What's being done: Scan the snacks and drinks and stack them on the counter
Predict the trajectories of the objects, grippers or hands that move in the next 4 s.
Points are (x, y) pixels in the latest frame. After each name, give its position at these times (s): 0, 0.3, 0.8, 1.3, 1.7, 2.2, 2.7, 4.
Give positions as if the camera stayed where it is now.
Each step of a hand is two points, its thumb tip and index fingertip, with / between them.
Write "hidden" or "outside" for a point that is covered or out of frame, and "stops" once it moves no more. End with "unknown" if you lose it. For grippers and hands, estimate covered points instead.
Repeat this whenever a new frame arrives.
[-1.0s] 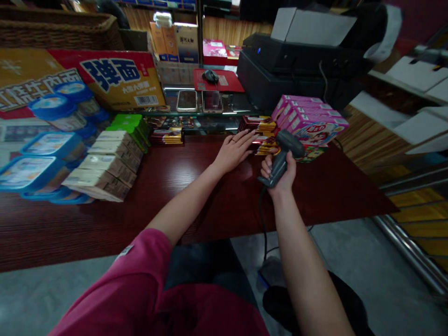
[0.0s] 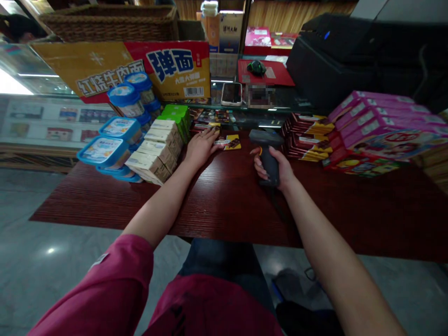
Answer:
black handheld barcode scanner: (268, 154) (267, 153) (262, 159) (260, 162) (315, 167) (336, 185) (330, 186) (252, 159)
maroon and yellow snack packet: (227, 143) (228, 143) (234, 146) (231, 145) (272, 119) (313, 141) stops
maroon and yellow snack packet: (207, 127) (207, 127) (207, 127) (207, 127) (207, 127) (207, 127) (207, 127) (232, 144)
left hand: (218, 144)/(220, 133) (219, 152)/(222, 137) (223, 140)/(223, 148) (220, 138)/(218, 149) (256, 118)/(259, 119) (301, 151)/(310, 147) (253, 147)/(266, 134) (223, 138)/(225, 143)
right hand: (268, 146)/(255, 153) (268, 147)/(255, 153) (259, 154)/(252, 159) (257, 154)/(252, 163) (320, 159)/(303, 165) (342, 177)/(322, 180) (332, 178)/(313, 181) (248, 152)/(244, 162)

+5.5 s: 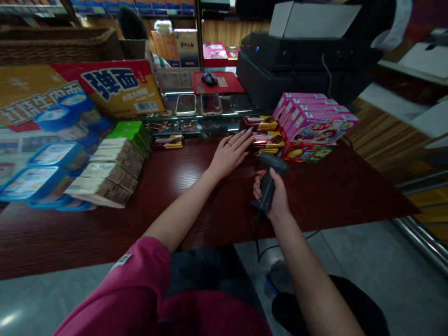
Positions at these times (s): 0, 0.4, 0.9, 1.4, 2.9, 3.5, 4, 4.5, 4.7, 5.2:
black handheld barcode scanner: (270, 177) (251, 176) (222, 175) (216, 181) (264, 179) (261, 180) (255, 184) (206, 171) stops
maroon and yellow snack packet: (169, 140) (171, 142) (184, 148) (194, 155) (266, 137) stops
maroon and yellow snack packet: hidden hidden hidden (170, 143) (170, 143) (176, 140) (191, 154) (193, 151) (190, 157) (188, 158)
left hand: (243, 153)/(253, 138) (171, 151)/(164, 135) (175, 153)/(180, 146) (185, 152)/(188, 152) (256, 146)/(266, 142) (185, 148)/(189, 136) (177, 161)/(184, 150) (176, 156)/(178, 156) (172, 154)/(177, 158) (173, 152)/(177, 161)
right hand: (269, 168)/(260, 174) (249, 168)/(241, 174) (219, 170)/(211, 173) (210, 177)/(211, 182) (263, 169)/(255, 174) (258, 172)/(251, 177) (250, 178)/(244, 182) (202, 166)/(200, 171) (201, 168)/(200, 173) (201, 169)/(202, 176)

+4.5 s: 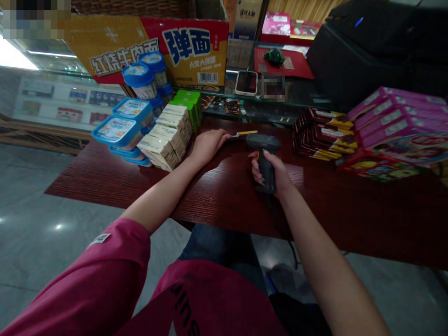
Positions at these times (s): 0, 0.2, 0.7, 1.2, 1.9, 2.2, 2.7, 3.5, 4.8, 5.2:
black handheld barcode scanner: (265, 159) (266, 160) (264, 161) (299, 172) (337, 180) (336, 180) (315, 180) (276, 178) stops
maroon and yellow snack packet: (242, 134) (238, 140) (236, 141) (229, 132) (331, 117) (330, 126) (331, 130) stops
cream drink carton: (156, 153) (156, 153) (156, 153) (156, 153) (156, 153) (156, 153) (156, 153) (182, 162) (236, 136) (239, 138)
left hand: (228, 136)/(227, 136) (226, 132)/(226, 138) (226, 130)/(225, 140) (217, 120)/(217, 132) (331, 134)/(329, 130) (327, 140)/(336, 134) (218, 157)/(233, 140) (184, 174)/(189, 160) (240, 133)/(231, 129) (243, 137)/(231, 130)
right hand: (264, 152)/(255, 156) (263, 154)/(255, 159) (262, 155)/(255, 162) (300, 166)/(285, 169) (343, 170)/(323, 171) (340, 170)/(321, 172) (315, 174)/(300, 178) (276, 169)/(264, 175) (272, 175)/(260, 178) (273, 174)/(262, 178)

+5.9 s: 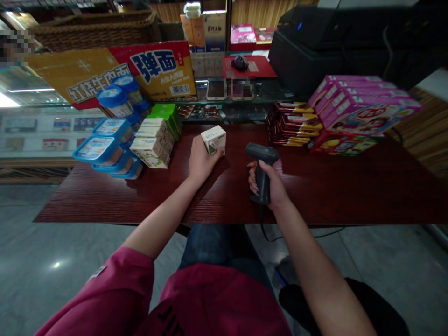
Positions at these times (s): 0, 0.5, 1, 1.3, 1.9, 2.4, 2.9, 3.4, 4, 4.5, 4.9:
black handheld barcode scanner: (262, 169) (265, 170) (320, 178) (326, 179) (333, 182) (332, 183) (252, 173) (225, 178) (218, 183) (221, 182) (218, 185)
cream drink carton: (214, 142) (225, 148) (253, 149) (273, 160) (313, 141) (312, 139) (307, 142) stops
cream drink carton: (149, 153) (149, 153) (149, 153) (149, 153) (149, 153) (149, 153) (149, 153) (149, 156) (180, 152) (192, 148) (180, 143)
left hand: (222, 150)/(210, 138) (223, 160)/(222, 135) (263, 163)/(248, 141) (265, 171)/(264, 156) (298, 152)/(294, 143) (301, 151)/(293, 143) (195, 172)/(194, 166) (166, 170)/(134, 154) (180, 163)/(172, 156) (188, 151)/(188, 148) (173, 145)/(182, 145)
right hand: (259, 161)/(251, 166) (263, 162)/(255, 166) (321, 168)/(308, 172) (329, 169)/(314, 172) (340, 171)/(323, 173) (335, 171)/(321, 173) (253, 167)/(241, 172) (222, 168)/(215, 174) (214, 175)/(209, 180) (217, 175)/(214, 181) (215, 180)/(211, 184)

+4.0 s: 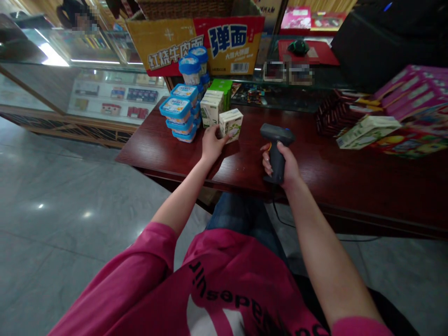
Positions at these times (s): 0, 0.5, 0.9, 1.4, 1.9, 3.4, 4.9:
black handheld barcode scanner: (277, 150) (279, 150) (277, 152) (281, 152) (280, 153) (286, 153) (389, 169)
cream drink carton: (231, 125) (244, 122) (235, 115) (240, 121) (247, 129) (247, 122) (355, 126)
left hand: (230, 135)/(224, 127) (242, 123)/(241, 122) (229, 116)/(237, 118) (245, 121)/(240, 120) (249, 135)/(248, 115) (251, 122)/(240, 113) (332, 137)/(328, 128)
right hand: (278, 142)/(265, 149) (280, 141)/(269, 150) (279, 145)/(267, 152) (281, 145)/(268, 152) (281, 145)/(269, 151) (287, 143)/(276, 152) (399, 158)/(374, 161)

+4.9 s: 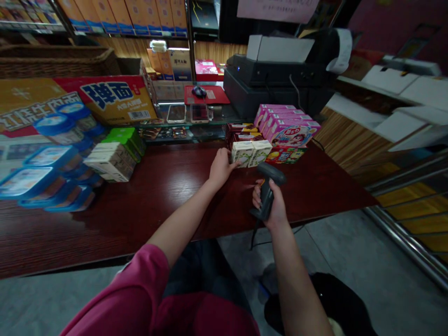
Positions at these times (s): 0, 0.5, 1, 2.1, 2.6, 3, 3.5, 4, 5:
black handheld barcode scanner: (268, 189) (237, 191) (194, 192) (190, 200) (190, 200) (189, 201) (191, 199) (218, 196) (314, 188)
cream drink carton: (107, 165) (107, 165) (109, 165) (160, 176) (148, 179) (147, 175) (148, 176) (165, 176) (259, 177)
left hand: (237, 162)/(231, 156) (167, 178)/(163, 165) (131, 170)/(87, 166) (150, 170)/(159, 170) (146, 176)/(138, 163) (138, 172)/(135, 158) (148, 177)/(136, 159) (152, 181)/(160, 170) (255, 184)/(253, 169)
right hand: (268, 179)/(260, 183) (234, 184)/(229, 190) (189, 185)/(187, 192) (186, 195)/(184, 202) (186, 195)/(183, 202) (183, 196)/(184, 204) (186, 193)/(185, 202) (214, 188)/(210, 193) (321, 179)/(306, 182)

